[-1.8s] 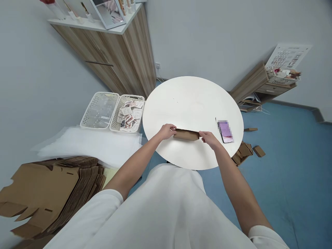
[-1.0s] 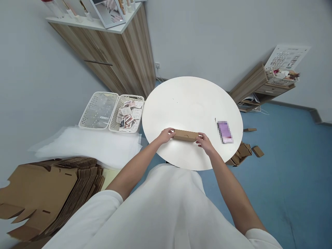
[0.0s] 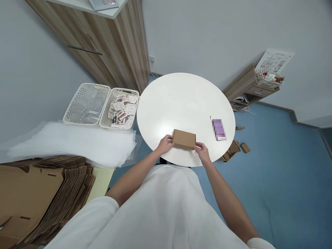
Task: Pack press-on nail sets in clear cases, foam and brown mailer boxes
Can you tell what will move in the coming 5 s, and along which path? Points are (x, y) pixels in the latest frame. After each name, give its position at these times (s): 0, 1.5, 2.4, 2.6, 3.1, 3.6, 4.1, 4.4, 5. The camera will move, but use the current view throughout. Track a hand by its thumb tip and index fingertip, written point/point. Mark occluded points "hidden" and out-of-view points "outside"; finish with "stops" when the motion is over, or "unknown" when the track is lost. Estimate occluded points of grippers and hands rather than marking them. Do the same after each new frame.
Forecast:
brown mailer box: (184, 139) (186, 144) (263, 154) (268, 148) hidden hidden hidden hidden hidden
left hand: (174, 144)/(173, 139) (179, 142)/(176, 137) (258, 153)/(248, 144) (255, 154)/(248, 145) (207, 142)/(201, 138) (186, 143)/(181, 140) (161, 149)/(156, 145) (152, 163)/(145, 159) (122, 134)/(120, 131)
right hand: (195, 147)/(196, 144) (197, 147)/(198, 143) (271, 165)/(272, 164) (268, 165)/(269, 163) (231, 144)/(229, 137) (215, 135)/(217, 131) (180, 139)/(176, 134) (172, 145)/(167, 141) (141, 131)/(139, 128)

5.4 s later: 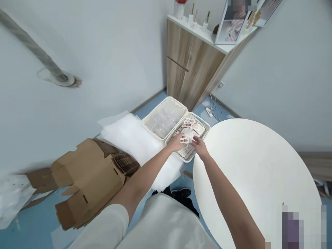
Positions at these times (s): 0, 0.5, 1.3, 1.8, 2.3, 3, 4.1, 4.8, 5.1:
card of pink press-on nails: hidden (187, 133) (224, 187) (268, 244) (270, 245) (269, 240) (203, 167) (205, 164) (206, 162)
left hand: (186, 144)/(186, 134) (187, 141)/(184, 129) (216, 187)/(216, 175) outside/(268, 242) (267, 243)/(263, 236) outside/(269, 224) (200, 175)/(200, 162) (200, 172)/(201, 159) (201, 171)/(201, 158)
right hand: (192, 142)/(193, 136) (188, 136)/(191, 130) (235, 195)/(234, 191) outside/(268, 247) outside outside/(280, 234) (205, 175)/(208, 163) (204, 174)/(211, 165) (205, 172)/(212, 164)

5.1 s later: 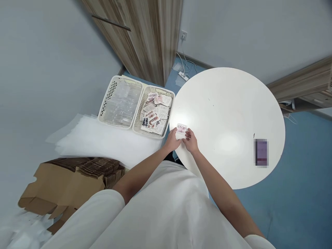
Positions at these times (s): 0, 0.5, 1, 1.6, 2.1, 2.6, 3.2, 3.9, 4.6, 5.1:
clear hinged plastic case: hidden hidden hidden hidden (120, 122) (120, 118) (122, 125) (177, 180) (234, 180) (253, 183)
left hand: (179, 140)/(176, 128) (177, 144)/(175, 133) (164, 165)/(161, 156) (132, 162)/(128, 152) (118, 129)/(113, 116) (121, 122)/(117, 111) (116, 125)/(116, 120) (171, 174)/(171, 158) (227, 175)/(222, 164) (240, 193)/(240, 163)
right hand: (183, 139)/(188, 129) (186, 146)/(189, 136) (187, 158)/(186, 150) (146, 155)/(145, 148) (131, 123)/(126, 115) (125, 116)/(122, 113) (126, 123)/(129, 114) (185, 185)/(187, 177) (233, 195)/(240, 181) (249, 190)/(254, 182)

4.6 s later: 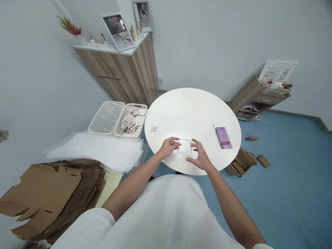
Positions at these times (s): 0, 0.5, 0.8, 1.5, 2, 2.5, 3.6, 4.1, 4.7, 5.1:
clear hinged plastic case: (185, 147) (199, 147) (201, 148) (199, 148) (197, 149) (194, 146) (191, 142) stops
left hand: (180, 144)/(179, 141) (195, 159)/(192, 137) (199, 156)/(198, 139) (198, 159)/(196, 143) (193, 156)/(191, 148) (191, 156)/(187, 147) (186, 153)/(184, 144) (162, 143)/(162, 140) (151, 135)/(153, 128) (151, 134)/(153, 126)
right hand: (187, 160)/(191, 148) (203, 157)/(204, 148) (204, 157)/(205, 148) (203, 156)/(203, 148) (203, 147)/(202, 145) (202, 149)/(201, 144) (194, 151)/(196, 145) (183, 144)/(183, 141) (158, 135)/(159, 127) (158, 135)/(159, 128)

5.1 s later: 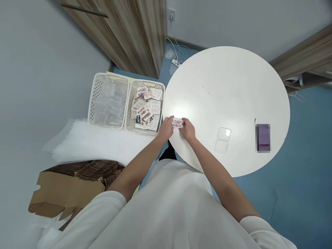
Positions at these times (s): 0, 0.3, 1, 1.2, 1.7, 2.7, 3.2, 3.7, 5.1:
card of pink press-on nails: (177, 122) (184, 128) (222, 149) (222, 148) (220, 146) (224, 150) (232, 157) (234, 156) (178, 124)
clear hinged plastic case: (223, 140) (223, 140) (223, 140) (223, 141) (222, 140) (225, 145) (234, 151) (234, 155) (178, 124)
left hand: (172, 128)/(174, 117) (179, 134)/(180, 121) (215, 154)/(217, 142) (216, 153)/(217, 141) (215, 151)/(217, 139) (219, 152)/(217, 145) (229, 159)/(224, 151) (228, 157)/(223, 150) (178, 131)/(172, 123)
right hand: (181, 129)/(182, 119) (188, 135)/(189, 123) (224, 156)/(226, 144) (224, 154)/(226, 142) (223, 152)/(224, 141) (231, 154)/(229, 145) (242, 149)/(238, 145) (249, 156)/(240, 147) (183, 131)/(185, 121)

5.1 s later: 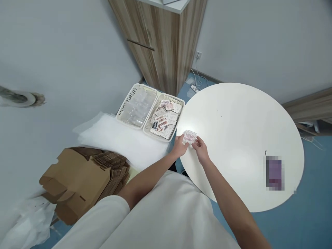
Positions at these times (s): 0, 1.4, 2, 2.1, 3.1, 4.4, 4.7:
card of pink press-on nails: (189, 137) (188, 127) stops
clear hinged plastic case: (189, 137) (188, 127) stops
left hand: (188, 143)/(184, 135) (175, 170)/(171, 162) (146, 160)/(144, 152) (142, 155)/(143, 151) (140, 153)/(142, 156) (143, 154)/(139, 151) (146, 154)/(142, 150)
right hand: (193, 144)/(196, 136) (191, 162)/(190, 153) (150, 156)/(149, 145) (148, 157)/(145, 147) (144, 147)/(144, 144) (147, 141)/(148, 138) (150, 139)/(149, 137)

